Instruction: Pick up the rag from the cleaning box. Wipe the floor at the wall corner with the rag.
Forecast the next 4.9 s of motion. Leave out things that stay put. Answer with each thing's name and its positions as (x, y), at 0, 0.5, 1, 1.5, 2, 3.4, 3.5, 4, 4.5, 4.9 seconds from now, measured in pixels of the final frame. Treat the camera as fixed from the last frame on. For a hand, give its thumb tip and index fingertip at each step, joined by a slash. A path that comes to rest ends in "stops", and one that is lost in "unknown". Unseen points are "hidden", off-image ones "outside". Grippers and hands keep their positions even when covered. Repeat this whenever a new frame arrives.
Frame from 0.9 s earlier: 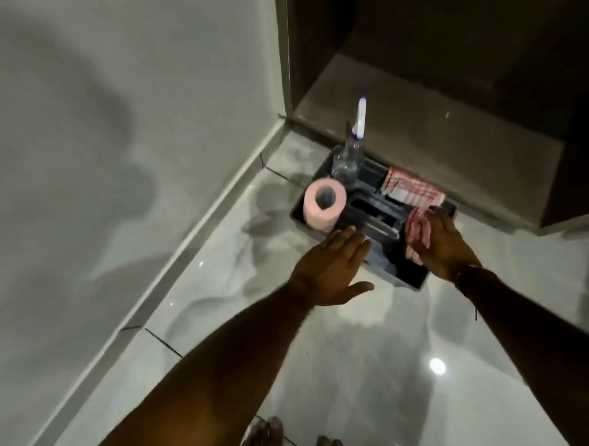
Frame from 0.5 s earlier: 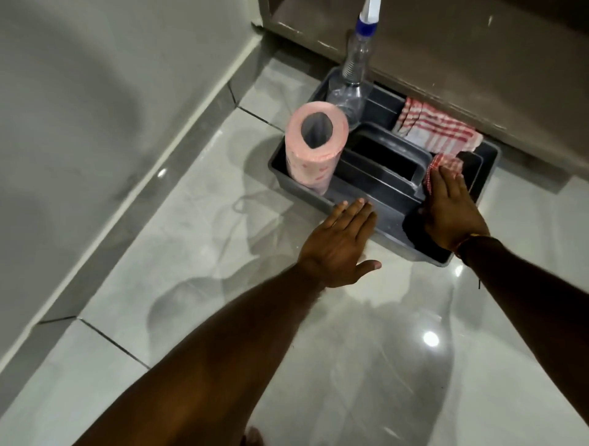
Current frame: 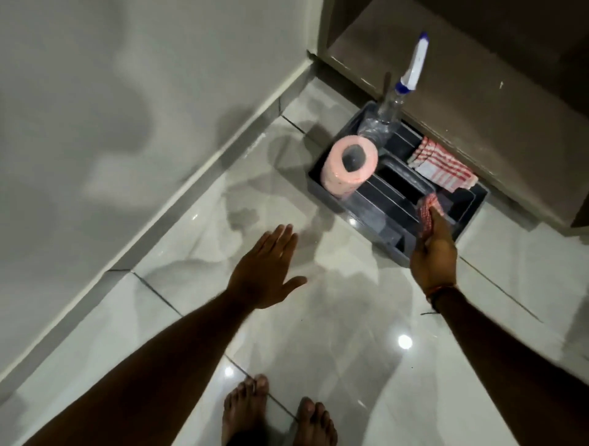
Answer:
red and white checked rag: (429, 213) (267, 229) (285, 131) (236, 170) (218, 187) (259, 140) (238, 165) (278, 122) (151, 258) (152, 257)
left hand: (307, 273)/(290, 234) (223, 308)/(203, 279) (225, 305)/(204, 277) (223, 304)/(203, 277) (222, 304)/(203, 277) (210, 326)/(193, 295) (210, 325)/(193, 295) (209, 325)/(193, 297) (202, 320)/(168, 297) (201, 318)/(164, 297)
right hand: (420, 242)/(428, 207) (264, 255)/(262, 233) (264, 146)/(286, 127) (235, 197)/(232, 172) (208, 215)/(211, 194) (248, 162)/(256, 142) (226, 188)/(233, 164) (264, 139)/(275, 120) (165, 286)/(148, 269) (165, 283)/(146, 267)

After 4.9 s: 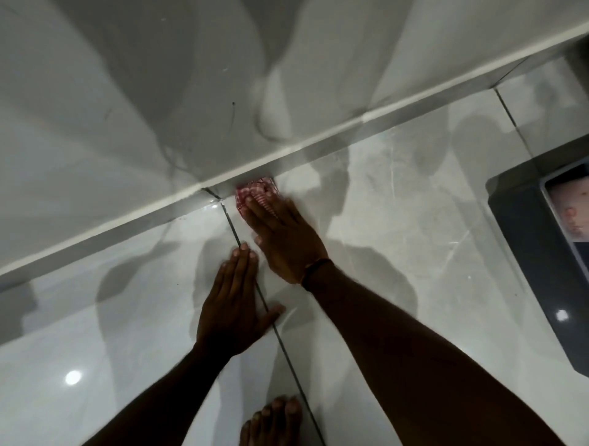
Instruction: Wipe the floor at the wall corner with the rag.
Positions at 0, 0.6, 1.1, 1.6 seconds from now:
red and white checked rag: (258, 197) (495, 95) (263, 193) (333, 239)
left hand: (281, 302)/(248, 254) (285, 291)/(252, 239) (282, 289)/(237, 248) (291, 316)/(254, 258)
right hand: (260, 237)/(245, 206) (461, 118)/(486, 98) (260, 231)/(248, 197) (364, 272)/(325, 245)

